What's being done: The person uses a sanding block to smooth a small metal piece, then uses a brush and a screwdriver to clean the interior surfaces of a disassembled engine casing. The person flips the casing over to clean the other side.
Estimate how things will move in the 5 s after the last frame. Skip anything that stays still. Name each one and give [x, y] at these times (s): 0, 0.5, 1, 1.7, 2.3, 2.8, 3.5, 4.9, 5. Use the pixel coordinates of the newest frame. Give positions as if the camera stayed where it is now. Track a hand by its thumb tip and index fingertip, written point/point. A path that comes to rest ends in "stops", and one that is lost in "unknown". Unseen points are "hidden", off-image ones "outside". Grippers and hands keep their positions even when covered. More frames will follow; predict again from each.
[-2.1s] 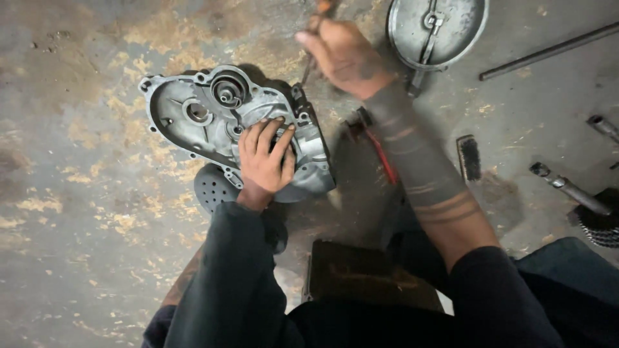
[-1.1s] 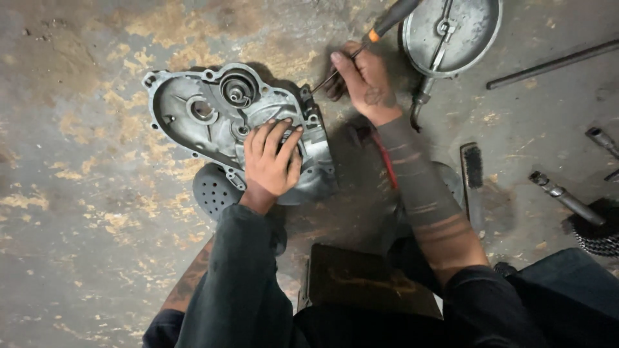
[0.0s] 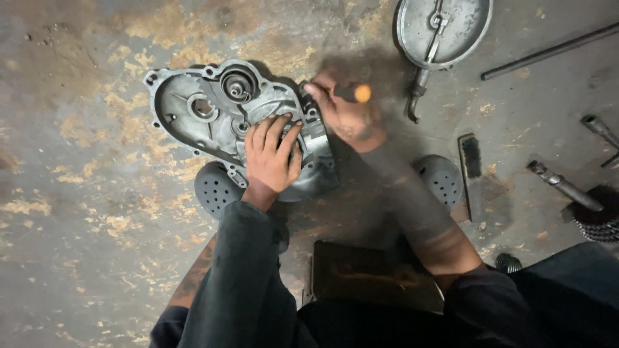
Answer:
grey metal engine casing: [246, 129] [243, 123] [246, 124] [248, 123] [243, 122] [244, 122] [245, 121] [255, 121] [258, 122]
screwdriver with black and orange handle: [339, 92] [392, 64] [362, 73] [332, 98] [360, 105] [348, 142] [345, 144] [372, 125] [395, 83]
right hand: [335, 106]/[318, 78] [350, 68]/[350, 68] [327, 75]/[328, 78] [306, 94]/[315, 95] [324, 92]/[326, 93] [321, 115]/[322, 106] [320, 115]/[319, 109] [333, 122]/[339, 102] [360, 116]/[364, 88]

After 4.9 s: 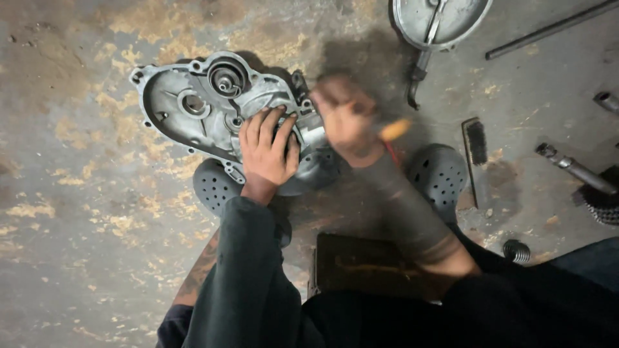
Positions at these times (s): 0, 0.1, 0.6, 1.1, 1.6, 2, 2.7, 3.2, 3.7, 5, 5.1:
grey metal engine casing: [236, 122] [240, 123] [246, 122] [244, 119] [238, 123] [230, 132] [229, 170] [215, 200] [215, 200] outside outside
screwdriver with black and orange handle: [362, 118] [379, 74] [366, 64] [360, 34] [368, 30] [382, 53] [397, 103] [391, 161] hidden hidden hidden
left hand: [293, 132]/[297, 113] [294, 136]/[297, 115] [295, 138]/[293, 117] [294, 137]/[292, 116] [293, 138]/[292, 117] [291, 140]/[290, 118] [250, 155]/[239, 143] [120, 228]/[118, 226] outside [295, 89]/[308, 35] [290, 81]/[305, 23]
right hand: [322, 117]/[326, 96] [346, 111]/[348, 81] [330, 67]/[326, 81] [329, 51]/[328, 61] [332, 53]/[325, 56] [344, 71]/[340, 84] [342, 89]/[333, 89] [316, 151]/[313, 142] unknown

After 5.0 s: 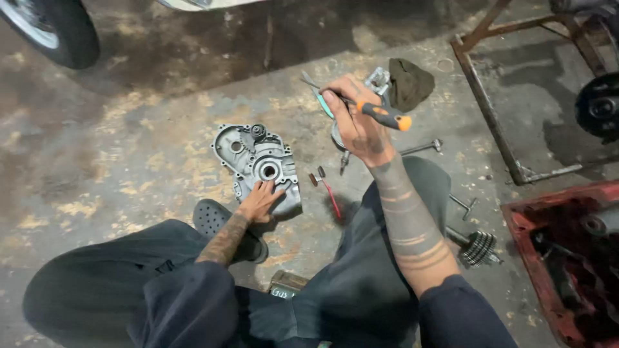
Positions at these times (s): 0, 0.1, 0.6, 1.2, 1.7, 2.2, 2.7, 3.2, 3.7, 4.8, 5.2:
grey metal engine casing: [259, 164] [262, 166] [261, 168] [231, 150] [157, 200] [199, 200] [268, 203] [279, 190] [280, 201] [227, 234] [209, 236]
screwdriver with black and orange handle: [358, 105] [353, 99] [353, 92] [340, 77] [268, 155] [347, 142] [408, 203] [406, 218] [399, 223] [384, 210] [374, 198]
left hand: [269, 216]/[283, 188] [268, 209]/[282, 182] [273, 195]/[261, 155] [198, 165]/[189, 119] [18, 252]/[50, 228] [91, 238]/[97, 218] [167, 210]/[178, 206] [188, 185]/[194, 181] [142, 202]/[122, 180] [243, 200]/[232, 173] [237, 210]/[241, 202]
right hand: [327, 91]/[320, 95] [324, 89]/[318, 93] [329, 80]/[324, 84] [337, 59]/[336, 61] [244, 148]/[229, 167] [313, 145]/[315, 153] [379, 184]/[387, 195] [391, 189]/[389, 199] [383, 193]/[379, 202] [371, 192]/[333, 184] [361, 190]/[328, 190]

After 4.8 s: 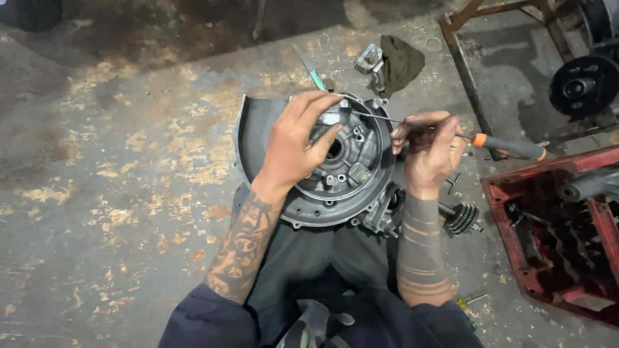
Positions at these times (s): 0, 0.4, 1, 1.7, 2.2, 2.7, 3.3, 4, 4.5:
screwdriver with black and orange handle: [466, 136] [454, 129] [521, 117] [449, 119] [400, 126] [416, 132] [410, 129] [418, 124] [397, 135]
left hand: [340, 128]/[340, 99] [345, 132]/[349, 125] [336, 128]/[332, 127] [300, 101]/[291, 101] [316, 107]/[307, 100] [293, 100]/[287, 89] [303, 105]/[296, 93] [315, 118]/[312, 107] [315, 116]/[311, 106]
right hand: [459, 121]/[411, 121] [447, 121]/[400, 129] [487, 125]/[449, 125] [405, 119]/[398, 126] [366, 128]/[372, 127] [371, 134]/[378, 131] [371, 133]/[379, 130] [378, 132]/[377, 135] [369, 138]/[368, 139]

